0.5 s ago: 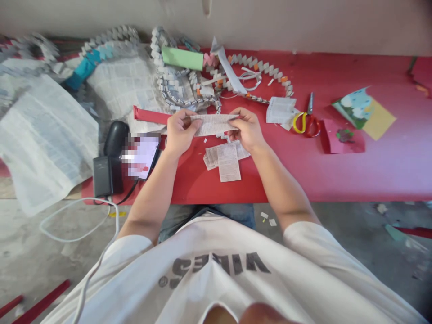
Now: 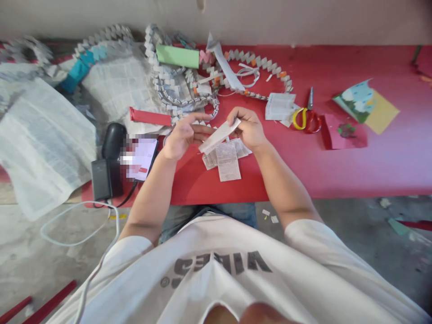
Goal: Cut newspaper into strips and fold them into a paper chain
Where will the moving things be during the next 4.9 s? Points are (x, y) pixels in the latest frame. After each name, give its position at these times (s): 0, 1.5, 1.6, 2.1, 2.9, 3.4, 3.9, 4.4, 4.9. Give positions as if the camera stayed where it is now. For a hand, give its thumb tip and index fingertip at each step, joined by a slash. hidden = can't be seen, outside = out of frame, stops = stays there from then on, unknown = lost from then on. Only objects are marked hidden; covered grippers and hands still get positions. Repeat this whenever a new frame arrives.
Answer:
folded newspaper strip: (219, 136) (218, 134) (219, 134) (219, 134) (220, 134) (221, 133) (221, 135) (217, 129) (215, 119)
left hand: (199, 129)/(210, 124) (218, 146)/(216, 133) (218, 145)/(216, 136) (220, 137)/(220, 147) (221, 135)/(218, 146) (221, 145)/(219, 148) (218, 134)/(219, 144) (206, 126)/(207, 136) (201, 120)/(199, 117)
right hand: (229, 124)/(231, 125) (221, 125)/(225, 123) (221, 125)/(225, 122) (224, 118)/(229, 115) (222, 120)/(228, 113) (220, 125)/(226, 112) (217, 132)/(220, 127) (229, 122)/(229, 118) (226, 122)/(230, 114)

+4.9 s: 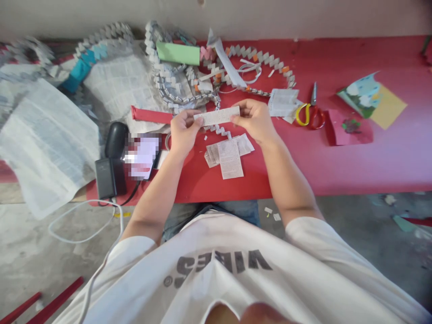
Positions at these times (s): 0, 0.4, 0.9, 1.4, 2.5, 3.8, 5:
folded newspaper strip: (217, 116) (219, 120) (219, 125) (218, 140) (220, 131) (218, 127) (222, 120)
left hand: (203, 118)/(200, 115) (207, 123)/(201, 123) (210, 135)/(204, 130) (221, 138)/(221, 143) (217, 131)/(218, 137) (214, 131)/(215, 138) (218, 133)/(216, 136)
right hand: (228, 119)/(232, 111) (227, 121)/(232, 119) (235, 116)/(234, 118) (230, 130)/(224, 135) (225, 129)/(224, 129) (222, 121)/(223, 115) (219, 121)/(223, 116)

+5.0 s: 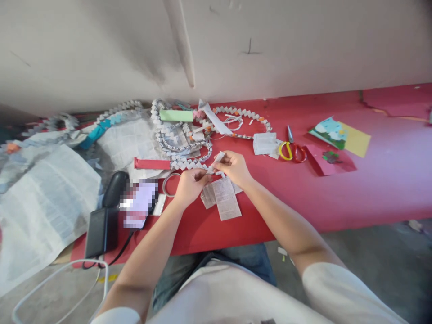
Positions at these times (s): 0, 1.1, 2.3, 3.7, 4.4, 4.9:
folded newspaper strip: (215, 164) (216, 163) (208, 167) (199, 171) (202, 169) (211, 166)
left hand: (212, 175)/(210, 178) (211, 172)/(210, 177) (202, 168)/(200, 166) (201, 170)/(200, 170) (190, 162)/(191, 170) (199, 169)/(199, 169)
right hand: (211, 166)/(215, 161) (220, 152)/(220, 157) (210, 168)/(214, 167) (207, 173)/(212, 172) (214, 169)/(215, 169) (224, 162)/(220, 162)

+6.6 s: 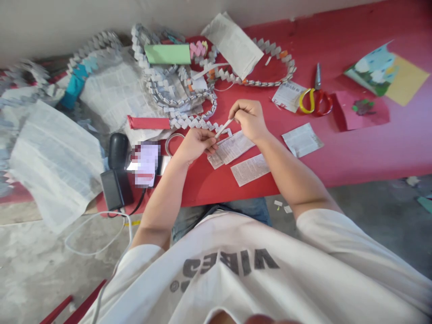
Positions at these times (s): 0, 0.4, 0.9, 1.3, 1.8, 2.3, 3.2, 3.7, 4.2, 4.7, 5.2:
folded newspaper strip: (222, 129) (222, 127) (216, 135) (220, 130) (223, 121) (226, 113) (227, 113) (216, 123) stops
left hand: (218, 140)/(216, 141) (219, 135)/(218, 139) (221, 135)/(218, 138) (219, 137)/(215, 140) (213, 136)/(210, 135) (215, 132)/(215, 136) (215, 133)/(216, 135) (216, 124)/(217, 134) (215, 126)/(217, 136) (216, 129)/(218, 134) (215, 131)/(217, 136)
right hand: (236, 116)/(231, 120) (238, 115)/(230, 119) (227, 125)/(219, 131) (230, 118)/(224, 127) (236, 109)/(232, 114) (235, 104)/(233, 91) (226, 106)/(225, 117) (215, 123)/(212, 126) (211, 121)/(212, 126) (212, 120)/(218, 131) (223, 106)/(220, 121)

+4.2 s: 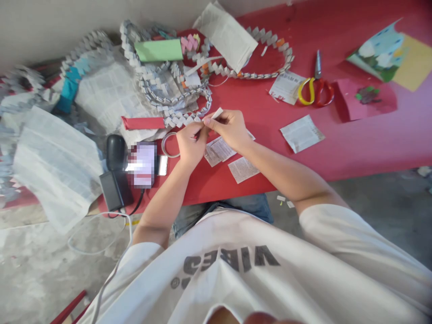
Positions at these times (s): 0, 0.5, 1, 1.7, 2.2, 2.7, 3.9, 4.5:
folded newspaper strip: (212, 119) (213, 119) (214, 120) (215, 124) (214, 129) (212, 112) (202, 122) (207, 137)
left hand: (209, 124)/(211, 133) (210, 126)/(213, 131) (210, 129)/(212, 133) (211, 134)/(213, 127) (212, 140)/(215, 136) (183, 123)/(187, 122) (182, 115)/(187, 124) (190, 117)/(195, 132)
right hand: (202, 118)/(206, 123) (204, 118)/(212, 128) (215, 102)/(214, 118) (224, 89)/(223, 109) (212, 106)/(215, 116) (223, 110)/(218, 107) (217, 108)/(218, 115) (219, 112)/(217, 129)

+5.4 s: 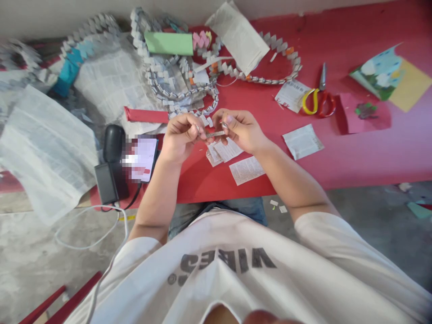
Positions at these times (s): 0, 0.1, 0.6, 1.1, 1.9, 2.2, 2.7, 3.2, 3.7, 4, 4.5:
folded newspaper strip: (215, 134) (214, 131) (212, 132) (213, 128) (212, 125) (213, 124) (216, 123) (216, 129) (207, 128) (215, 127) (216, 129)
left hand: (200, 116)/(196, 131) (204, 120)/(198, 130) (214, 129)/(208, 134) (215, 129)/(211, 131) (209, 128)/(211, 126) (211, 126)/(214, 125) (212, 128)/(212, 127) (213, 130)/(213, 131) (209, 129)/(208, 131) (215, 131)/(210, 133) (214, 133)/(211, 136)
right hand: (229, 112)/(224, 131) (223, 114)/(222, 129) (213, 127)/(222, 131) (214, 126)/(221, 127) (216, 125)/(212, 128) (217, 125)/(214, 126) (216, 127)/(215, 124) (220, 130)/(221, 130) (222, 126)/(230, 127) (215, 132)/(216, 128) (221, 129)/(221, 131)

